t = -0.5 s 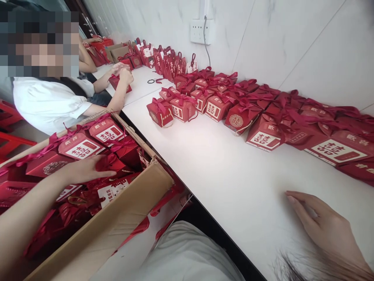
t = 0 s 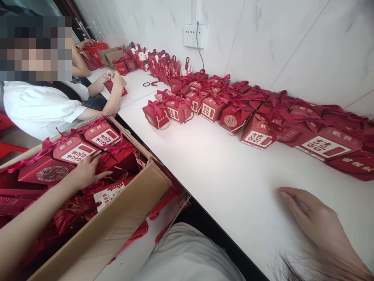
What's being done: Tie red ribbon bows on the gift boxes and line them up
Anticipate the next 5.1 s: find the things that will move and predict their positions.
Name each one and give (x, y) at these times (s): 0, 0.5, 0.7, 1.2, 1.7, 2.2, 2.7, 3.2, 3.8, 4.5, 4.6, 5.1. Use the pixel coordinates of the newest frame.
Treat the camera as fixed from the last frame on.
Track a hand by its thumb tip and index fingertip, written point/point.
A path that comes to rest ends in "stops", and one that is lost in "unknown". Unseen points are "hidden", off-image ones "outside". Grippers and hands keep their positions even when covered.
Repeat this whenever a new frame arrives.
red gift box with white double-happiness label: (258, 132) (258, 132) (258, 132) (261, 125) (273, 145) (283, 166) (280, 173) (283, 172) (280, 172) (278, 169) (276, 170) (275, 173)
left hand: (109, 170)/(98, 153) (114, 136)/(113, 119) (159, 115)/(158, 92) (269, 125)/(264, 108) (276, 148)/(273, 116) (290, 154)/(297, 147) (281, 158)/(297, 164) (276, 163)/(305, 160) (275, 161)/(302, 158) (295, 163)/(285, 152) (295, 163)/(285, 153) (295, 168)/(287, 157)
right hand: (285, 197)/(281, 193) (283, 195)/(278, 191) (285, 192)/(278, 188) (295, 187)/(285, 184) (303, 182)/(302, 172) (334, 178)/(313, 169) (290, 194)/(288, 179) (287, 195)/(281, 190) (323, 198)/(320, 203) (324, 182)/(340, 199) (321, 183)/(338, 199) (348, 185)/(336, 183)

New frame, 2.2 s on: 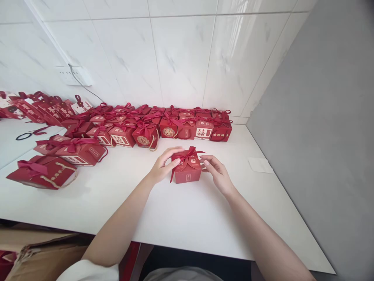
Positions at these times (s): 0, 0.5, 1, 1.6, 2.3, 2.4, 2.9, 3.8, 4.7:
red gift box with white double-happiness label: (187, 166) (185, 173) (187, 171) (187, 172) (186, 170) (185, 171) (187, 174) (188, 174) (194, 161)
left hand: (179, 159)/(183, 151) (176, 164)/(187, 163) (177, 169)/(188, 158) (176, 168)/(187, 157) (186, 162)/(183, 156) (186, 163)/(183, 157) (188, 166)/(186, 159) (189, 167)/(186, 160) (177, 160)/(175, 149)
right hand: (205, 161)/(200, 159) (191, 188)/(182, 180) (188, 191)/(181, 191) (206, 178)/(206, 182) (200, 168)/(211, 173) (200, 169)/(211, 173) (208, 162)/(207, 163) (209, 164)/(212, 160) (200, 166)/(199, 154)

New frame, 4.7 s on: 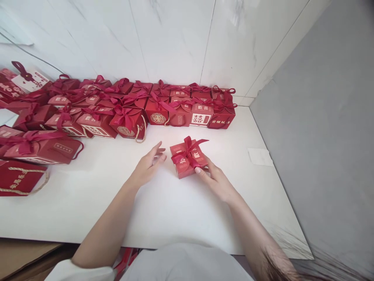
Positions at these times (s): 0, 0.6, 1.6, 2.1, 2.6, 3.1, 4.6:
red gift box with white double-happiness label: (188, 158) (186, 163) (182, 166) (185, 175) (186, 177) (186, 177) (180, 168)
left hand: (168, 160)/(166, 143) (175, 179)/(179, 150) (179, 181)/(180, 150) (179, 185)/(184, 153) (179, 180)/(185, 164) (177, 173)/(174, 175) (183, 167)/(174, 157)
right hand: (196, 169)/(194, 152) (207, 159)/(199, 155) (202, 171)/(203, 167) (203, 165)/(201, 158) (202, 163)/(195, 159) (202, 165)/(196, 158) (197, 169)/(194, 158)

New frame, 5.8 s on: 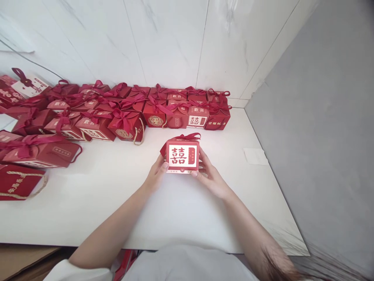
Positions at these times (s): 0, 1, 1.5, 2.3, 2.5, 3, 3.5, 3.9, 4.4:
red gift box with white double-happiness label: (182, 155) (187, 152) stops
left hand: (167, 161)/(172, 148) (170, 168)/(173, 148) (170, 166)/(173, 147) stops
right hand: (191, 172)/(197, 144) (198, 165)/(199, 146) (197, 164)/(199, 146) (194, 167)/(199, 145) stops

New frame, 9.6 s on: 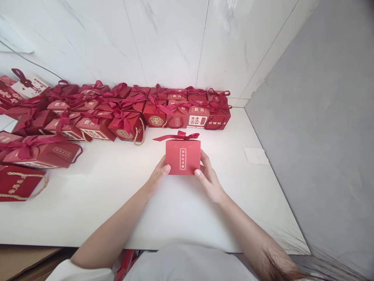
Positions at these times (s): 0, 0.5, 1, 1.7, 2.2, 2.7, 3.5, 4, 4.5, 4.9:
left hand: (170, 163)/(178, 151) (171, 162)/(178, 150) (171, 161)/(177, 148) (171, 161)/(177, 149) (170, 161)/(177, 149) (167, 156)/(167, 144) (163, 153)/(177, 156) (164, 154)/(179, 154) (171, 159)/(175, 151) (173, 160)/(173, 156)
right hand: (196, 169)/(198, 146) (195, 169)/(200, 146) (195, 168)/(199, 146) (195, 168)/(199, 146) (195, 168)/(199, 146) (195, 169)/(201, 146) (190, 178)/(195, 152) (189, 172)/(198, 146) (193, 166)/(199, 146) (193, 166)/(199, 146)

